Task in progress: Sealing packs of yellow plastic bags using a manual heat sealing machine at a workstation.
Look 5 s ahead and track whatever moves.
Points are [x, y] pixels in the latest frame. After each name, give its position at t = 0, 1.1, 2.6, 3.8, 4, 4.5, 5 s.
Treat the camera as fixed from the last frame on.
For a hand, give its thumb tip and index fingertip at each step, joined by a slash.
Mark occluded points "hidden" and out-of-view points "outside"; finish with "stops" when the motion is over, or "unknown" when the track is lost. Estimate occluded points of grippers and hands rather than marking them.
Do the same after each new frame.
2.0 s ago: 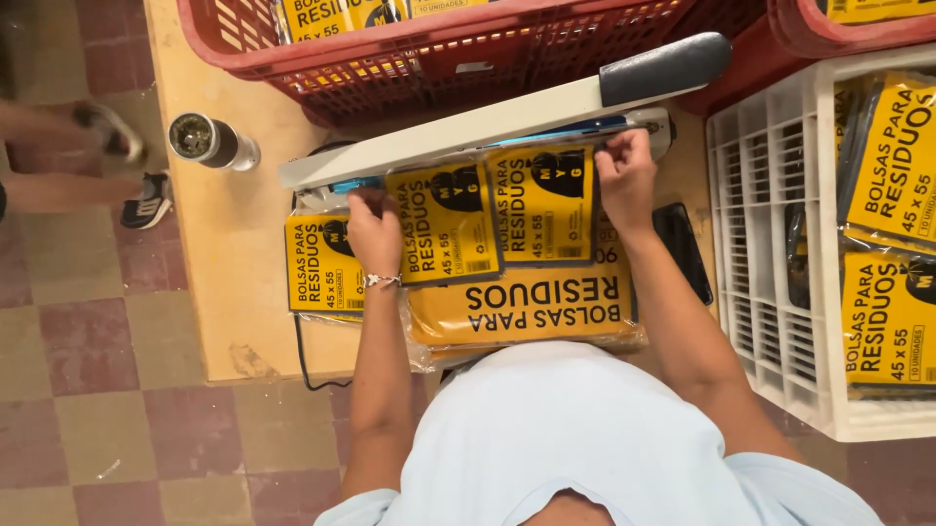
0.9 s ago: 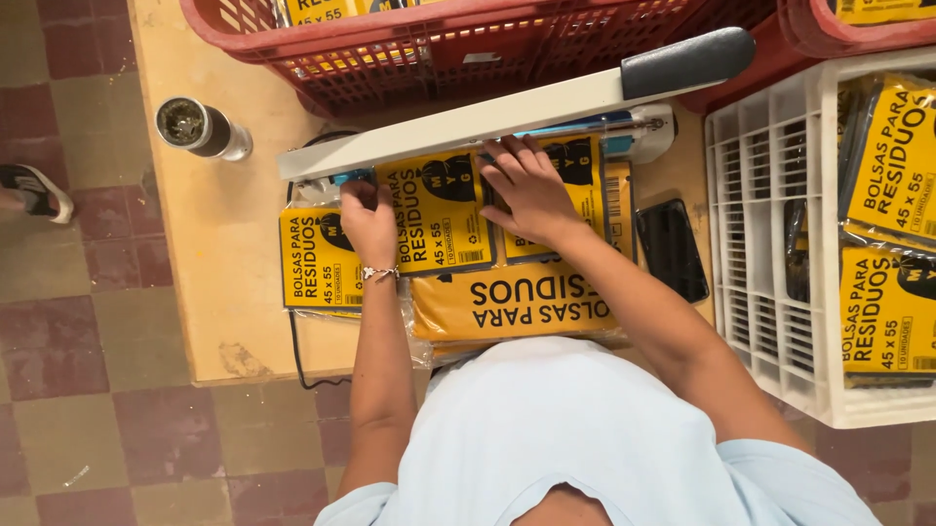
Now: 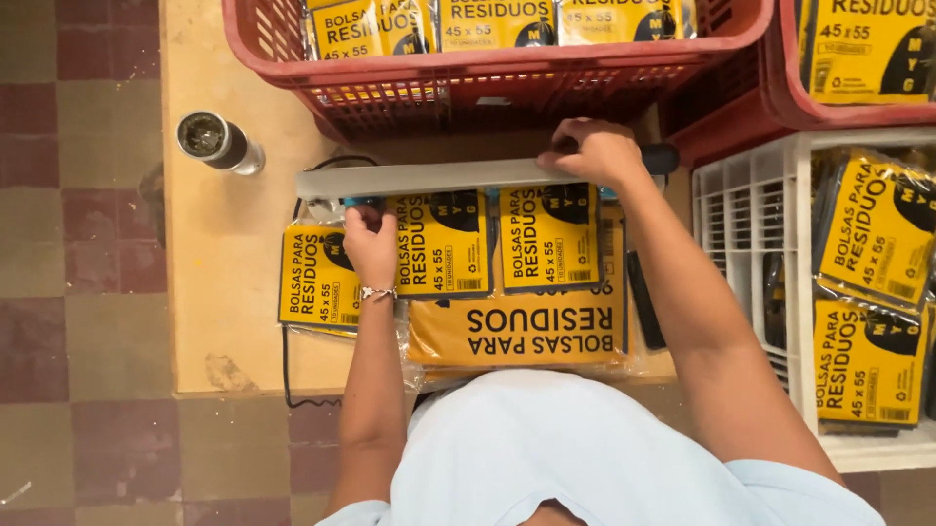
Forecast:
heat sealer with grey lever arm: [490, 175] [476, 175] [513, 159] stops
small yellow bag pack: [442, 243] [441, 247] [493, 249] hidden hidden hidden hidden
small yellow bag pack: [550, 237] [550, 237] [571, 262] hidden hidden hidden hidden
small yellow bag pack: [319, 275] [319, 275] [319, 275] [344, 268] [357, 271] [362, 284] [361, 294]
left hand: [387, 214]/[376, 216] [400, 241]/[386, 233] [464, 248]/[443, 231] [329, 260]/[276, 255] [333, 267]/[293, 253] [343, 267]/[310, 269] [329, 302]/[313, 291]
right hand: [538, 159]/[554, 143] [535, 164]/[553, 155] [545, 258]/[546, 243] [707, 294]/[714, 251] [467, 366]/[451, 316] [371, 369]/[369, 328] [388, 327]/[389, 302]

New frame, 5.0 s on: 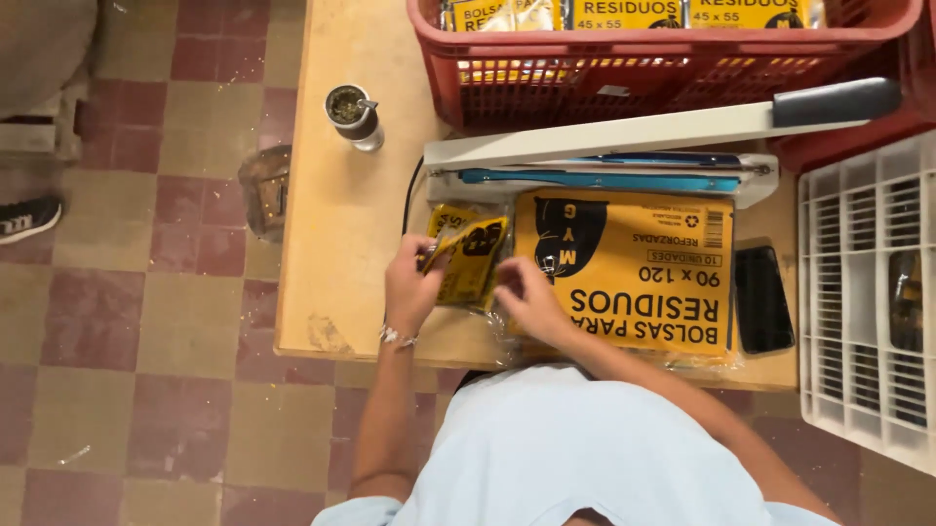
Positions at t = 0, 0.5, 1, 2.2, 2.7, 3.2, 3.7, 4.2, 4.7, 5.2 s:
small yellow bag pack: [468, 260] [569, 299] [665, 251] [682, 265] [644, 276] [644, 261] [648, 224] [649, 224] [648, 222] [661, 220]
small yellow bag pack: [465, 272] [567, 310] [565, 264] [568, 245] [570, 251] [558, 245] [548, 220] [543, 222] stops
left hand: [449, 258]/[435, 246] [513, 289]/[507, 278] [528, 217]/[531, 220] [629, 245]/[629, 242] [578, 223]/[572, 217] [518, 203]/[516, 196] [498, 182]/[487, 186] [490, 183]/[477, 189] stops
right hand: [495, 291]/[496, 268] [641, 276]/[615, 290] [717, 221]/[701, 216] [750, 217]/[746, 215] [708, 237]/[710, 230] [707, 218]/[711, 217] [712, 184]/[701, 178] [714, 180]/[703, 171] [716, 181]/[711, 173] [685, 195]/[684, 192]

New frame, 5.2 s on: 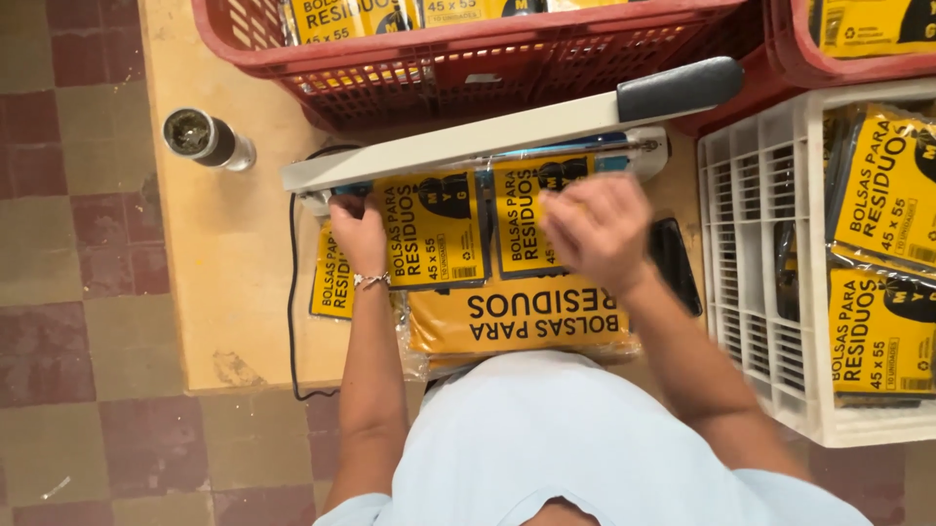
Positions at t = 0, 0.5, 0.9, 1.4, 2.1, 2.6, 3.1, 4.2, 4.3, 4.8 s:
heat sealer with grey lever arm: [512, 130] [492, 145] [481, 152] [473, 152] [483, 153] [473, 156] [476, 158] [514, 125] stops
small yellow bag pack: [538, 216] [538, 216] [538, 216] [538, 216] [538, 216] [538, 216] [538, 216] [612, 271] [675, 287] hidden
small yellow bag pack: [434, 231] [439, 227] [435, 228] [429, 231] [434, 233] [430, 230] [431, 238] [614, 281] [696, 303] hidden
left hand: [369, 196]/[360, 202] [375, 199]/[367, 201] [373, 202]/[365, 204] [381, 205]/[378, 211] [400, 214]/[378, 212] [396, 216]/[374, 210] [405, 227]/[369, 218] [566, 272]/[559, 246] [613, 293]/[612, 258] [490, 296]/[483, 279]
right hand: [543, 202]/[543, 198] [552, 117]/[573, 114] [539, 125]/[557, 115] [522, 135]/[551, 114] [536, 143]/[559, 113] [530, 143]/[562, 118] [604, 89]/[581, 94] [626, 315]/[665, 275] [737, 325]/[748, 287] unknown

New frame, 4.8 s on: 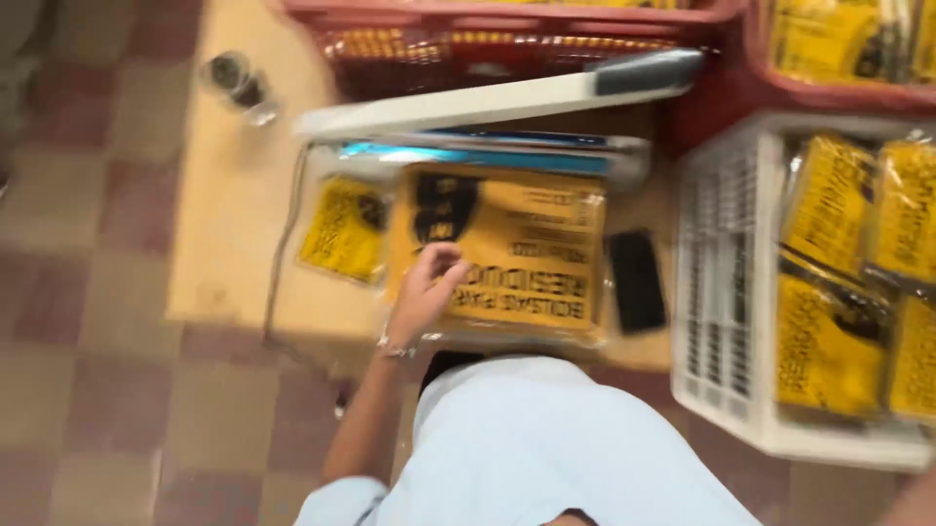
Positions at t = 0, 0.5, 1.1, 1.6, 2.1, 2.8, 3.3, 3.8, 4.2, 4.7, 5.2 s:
small yellow bag pack: [347, 228] [366, 228] [365, 249] [358, 244] [358, 244] [358, 244] [358, 244] hidden hidden hidden hidden
stack of yellow bag packs: outside outside outside outside [498, 31] [501, 3] outside [331, 243] [326, 240] [318, 243] [318, 243]
small yellow bag pack: hidden hidden hidden hidden hidden hidden hidden hidden hidden [327, 233] [384, 275]
small yellow bag pack: hidden hidden hidden hidden hidden hidden hidden hidden hidden [323, 242] [377, 283]
left hand: [461, 265]/[458, 249] [347, 207]/[318, 203] [335, 228]/[324, 219] [424, 15]/outside outside outside outside [318, 239]/[302, 222] [314, 210]/[291, 204] [295, 219]/[277, 213] [332, 247]/[338, 243]

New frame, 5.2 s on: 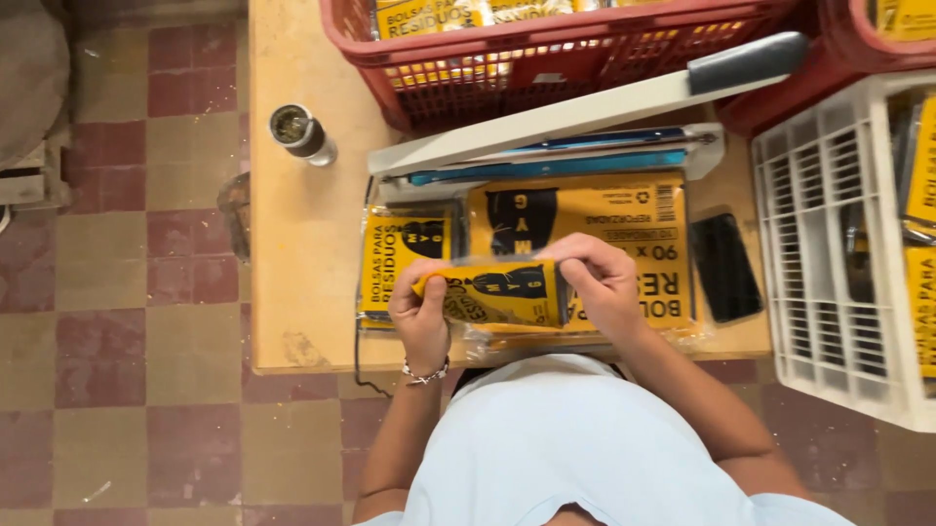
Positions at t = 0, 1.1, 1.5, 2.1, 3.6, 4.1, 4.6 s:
small yellow bag pack: [497, 291] [605, 264] [603, 228] [596, 202] [614, 204] stops
small yellow bag pack: [491, 300] [512, 280] [507, 253] [495, 228] [500, 222] stops
left hand: [437, 271]/[440, 265] [470, 244]/[468, 246] [455, 214]/[460, 216] [440, 193]/[432, 192] [445, 185]/[438, 192] [446, 181]/[433, 189] [443, 178]/[430, 188]
right hand: [552, 257]/[541, 258] [650, 198]/[639, 198] [651, 162]/[641, 164] [653, 140]/[643, 142] [547, 166]/[553, 161] [549, 211]/[559, 183] [543, 207]/[552, 176]

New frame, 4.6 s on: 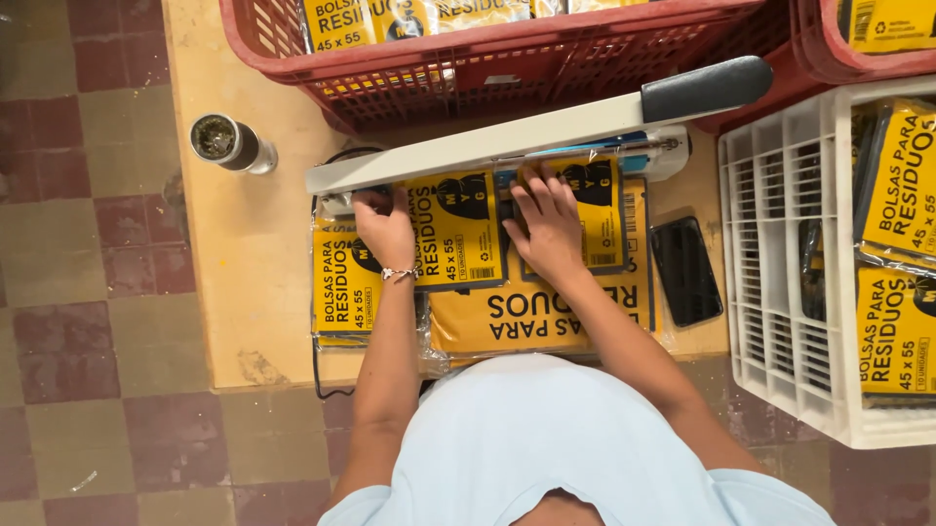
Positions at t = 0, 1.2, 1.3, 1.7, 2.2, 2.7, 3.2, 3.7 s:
heat sealer with grey lever arm: [535, 133] [493, 152] [503, 156] [510, 156] [514, 149] [515, 142] [521, 137] [527, 131]
small yellow bag pack: [456, 229] [463, 234] [460, 235] [457, 234] [449, 232] [447, 232] [441, 246] [463, 223]
left hand: [397, 189]/[383, 201] [397, 196]/[390, 200] [396, 194]/[387, 203] [414, 224]/[394, 220] [418, 228]/[396, 218] [418, 233]/[406, 228] [403, 247]/[391, 226] [430, 224]/[418, 215]
right hand: [504, 219]/[512, 188] [557, 135]/[583, 102] [549, 139]/[579, 107] [543, 136]/[569, 128] [540, 130]/[569, 126] [546, 132]/[580, 114] [544, 132]/[587, 104] [559, 138]/[583, 125]

